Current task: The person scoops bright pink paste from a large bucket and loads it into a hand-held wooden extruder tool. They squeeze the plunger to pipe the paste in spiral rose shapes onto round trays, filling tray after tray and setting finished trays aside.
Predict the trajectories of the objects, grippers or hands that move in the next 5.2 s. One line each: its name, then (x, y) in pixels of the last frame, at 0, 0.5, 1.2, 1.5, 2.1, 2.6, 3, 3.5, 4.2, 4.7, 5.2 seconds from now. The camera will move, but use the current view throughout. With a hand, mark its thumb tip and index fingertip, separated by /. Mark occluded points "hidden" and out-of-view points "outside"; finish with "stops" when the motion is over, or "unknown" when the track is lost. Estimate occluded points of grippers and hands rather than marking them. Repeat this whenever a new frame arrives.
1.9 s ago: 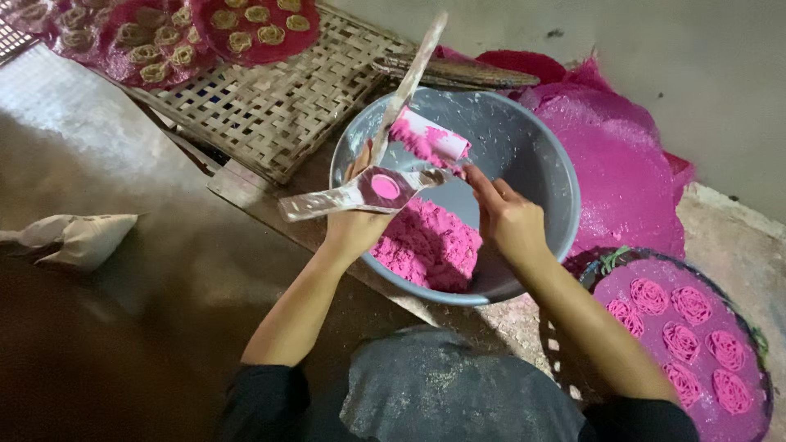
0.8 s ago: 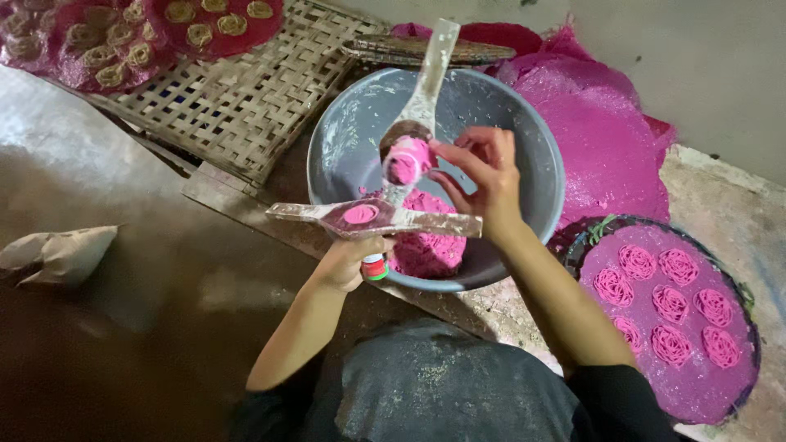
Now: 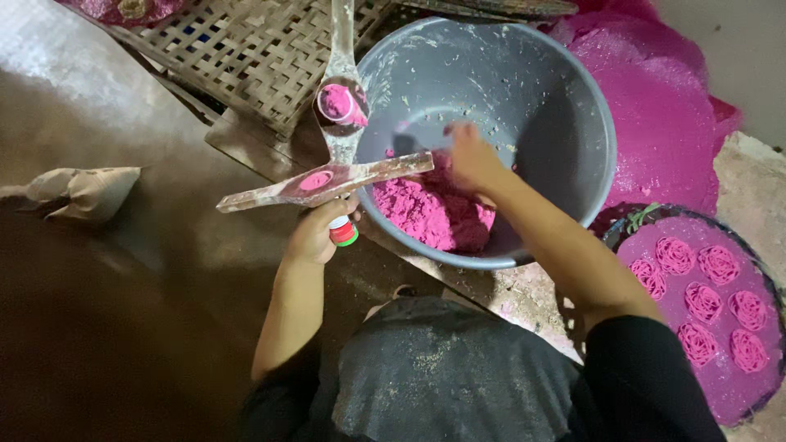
wooden paste extruder: (329, 153) (538, 224) (734, 334) outside outside outside outside outside outside outside outside
round black basket tray: (688, 313) (688, 313) (688, 313) (676, 310) (750, 327) stops
small pink paste rosette: hidden hidden hidden hidden hidden hidden outside outside outside outside (777, 391)
left hand: (345, 203)/(349, 187) (493, 275)/(513, 235) (716, 366)/(715, 337) (604, 297)/(591, 244) (727, 274)/(758, 274) (773, 325)/outside (737, 293)/(769, 309) (754, 291)/(784, 308) (695, 365)/(698, 346) (680, 395)/(682, 381) (662, 356)/(671, 350)
right hand: (445, 164)/(439, 151) (653, 190)/(575, 131) outside outside outside outside outside outside outside outside outside

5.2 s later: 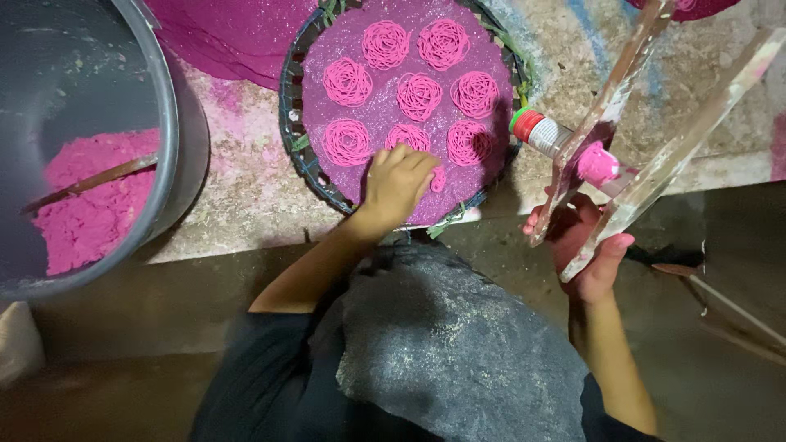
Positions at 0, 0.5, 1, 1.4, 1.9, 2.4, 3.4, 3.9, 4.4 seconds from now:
wooden paste extruder: (614, 160) (618, 128) (527, 173) (497, 157) (495, 156) (507, 138) (714, 174) (678, 134) (665, 145)
round black basket tray: (403, 110) (403, 110) (403, 110) (403, 110) (403, 110) (403, 110) (403, 110) (403, 110) (453, 94)
small pink paste rosette: (431, 179) (113, 165) hidden hidden hidden hidden hidden hidden hidden
left hand: (434, 175)/(438, 162) (40, 198)/(44, 147) (389, 78)/(460, 51) (382, 75)/(408, 86) (376, 70)/(403, 84) (443, 90)/(470, 99) (316, 25)/(313, 17) outside (333, 24)/(347, 15)
right hand: (636, 244)/(563, 187) (657, 214)/(559, 172) (601, 181)/(557, 216) (560, 179)/(550, 220) (557, 172)/(549, 211) (568, 166)/(559, 193) (716, 239)/(665, 186) (684, 198)/(632, 158) (667, 207)/(623, 178)

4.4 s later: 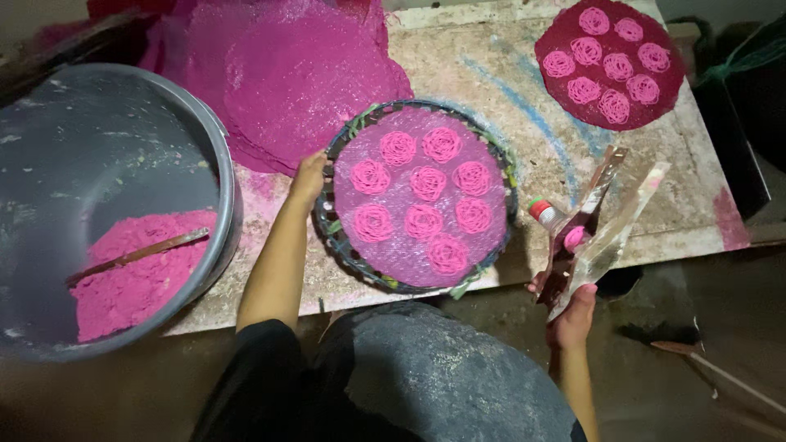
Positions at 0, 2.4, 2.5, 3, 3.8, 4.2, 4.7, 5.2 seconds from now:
wooden paste extruder: (587, 237) (583, 205) (585, 211) (588, 212) (567, 211) (448, 214) (433, 199) (428, 186)
round magenta mesh sheet: (307, 80) (365, 139) (360, 140) (368, 129) (420, 181) (425, 170) stops
left hand: (328, 145)/(339, 139) (371, 106)/(362, 40) (377, 164)/(382, 113) (337, 166)/(334, 162) (461, 240)/(459, 225) (337, 142)/(383, 143) (336, 149)/(359, 162) (330, 141)/(357, 152)
right hand: (596, 287)/(563, 263) (594, 256)/(555, 227) (594, 262)/(560, 232) (596, 261)/(564, 235) (594, 265)/(552, 256) (502, 220)/(488, 257) (472, 211)/(484, 231) (468, 201)/(477, 210)

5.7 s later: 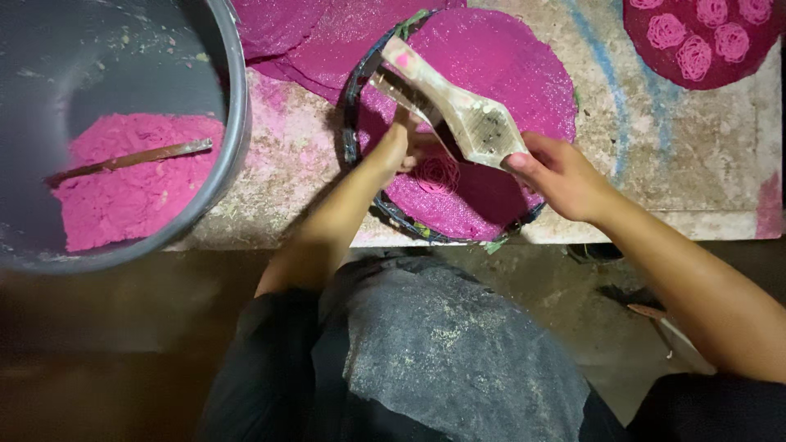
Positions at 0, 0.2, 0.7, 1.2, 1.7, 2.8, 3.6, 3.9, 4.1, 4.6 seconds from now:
wooden paste extruder: (464, 123) (483, 120) (428, 88) (415, 75) (427, 65) (162, 256) (46, 86) outside outside outside
long narrow spatula knife: (130, 160) (130, 160) (130, 160) (130, 160) (130, 160) (130, 160) (158, 122) (164, 114) (163, 81) hidden
left hand: (410, 113)/(426, 111) (407, 143)/(405, 129) outside/(346, 27) outside/(336, 24) outside/(383, 1) (133, 354)/(182, 303) (109, 147)/(108, 129) outside outside outside
right hand: (512, 156)/(512, 164) (528, 156)/(516, 166) (480, 109)/(479, 127) (462, 94)/(468, 113) (477, 86)/(482, 103) (278, 256)/(295, 201) (198, 84)/(171, 60) (219, 105)/(204, 84) (178, 72)/(178, 66) (162, 95)/(172, 93)

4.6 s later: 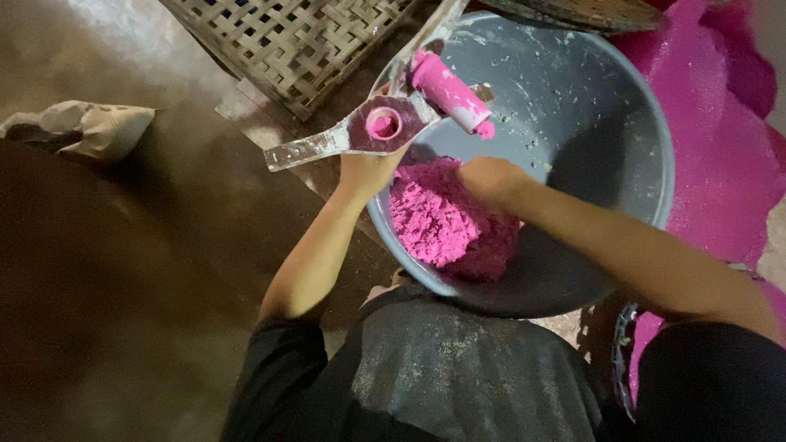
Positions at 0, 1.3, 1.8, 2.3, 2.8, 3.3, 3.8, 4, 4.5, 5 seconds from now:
wooden paste extruder: (399, 110) (467, 156) (436, 103) (445, 96) (461, 160) (446, 149) (456, 140) (416, 106) (449, 105) (530, 175)
long narrow spatula knife: hidden hidden (465, 174) (485, 182) (493, 197) (507, 184) (493, 137) (488, 117) (491, 162) hidden
left hand: (417, 125)/(405, 103) (452, 181)/(463, 137) (438, 136)/(429, 94) (449, 127)/(415, 52) (453, 179)/(470, 130) (448, 171)/(448, 114) (453, 163)/(453, 114) (437, 137)/(433, 110) (454, 132)/(443, 83) (478, 223)/(493, 209)
right hand: (472, 187)/(474, 186) (520, 210)/(514, 192) (505, 229)/(490, 183) (524, 210)/(518, 183) (542, 216)/(528, 202) (562, 213)/(559, 199) (512, 186)/(509, 173) (535, 188)/(532, 148) (509, 196)/(504, 168) (612, 202)/(592, 124)

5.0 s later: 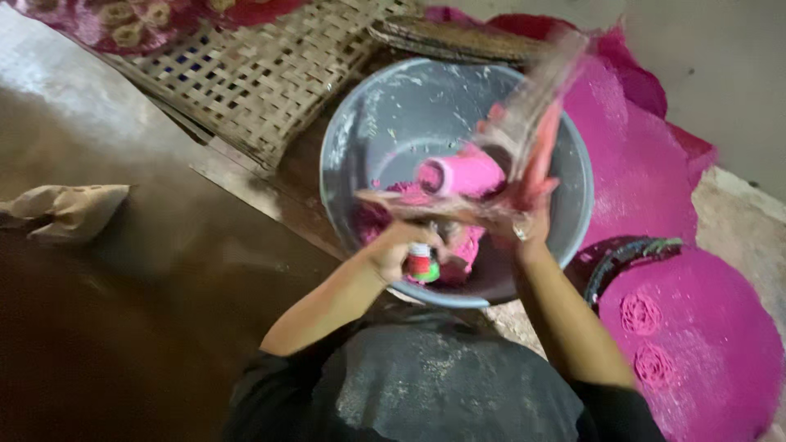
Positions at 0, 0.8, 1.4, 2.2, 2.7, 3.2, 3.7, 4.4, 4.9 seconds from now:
wooden paste extruder: (467, 184) (475, 270) outside outside (710, 435) (699, 422) (695, 408) (702, 405) (724, 396)
round black basket tray: (682, 338) (682, 338) (646, 362) (682, 381) stops
left hand: (434, 238)/(445, 224) (450, 275)/(467, 241) (536, 358)/(518, 312) (664, 351)/(730, 354) (653, 334)/(687, 323) (632, 302)/(663, 317) (639, 295)/(669, 311) (601, 365)/(606, 339) (680, 278)/(705, 299)
right hand: (532, 190)/(506, 132) (533, 341)/(537, 246) outside outside outside outside outside outside outside

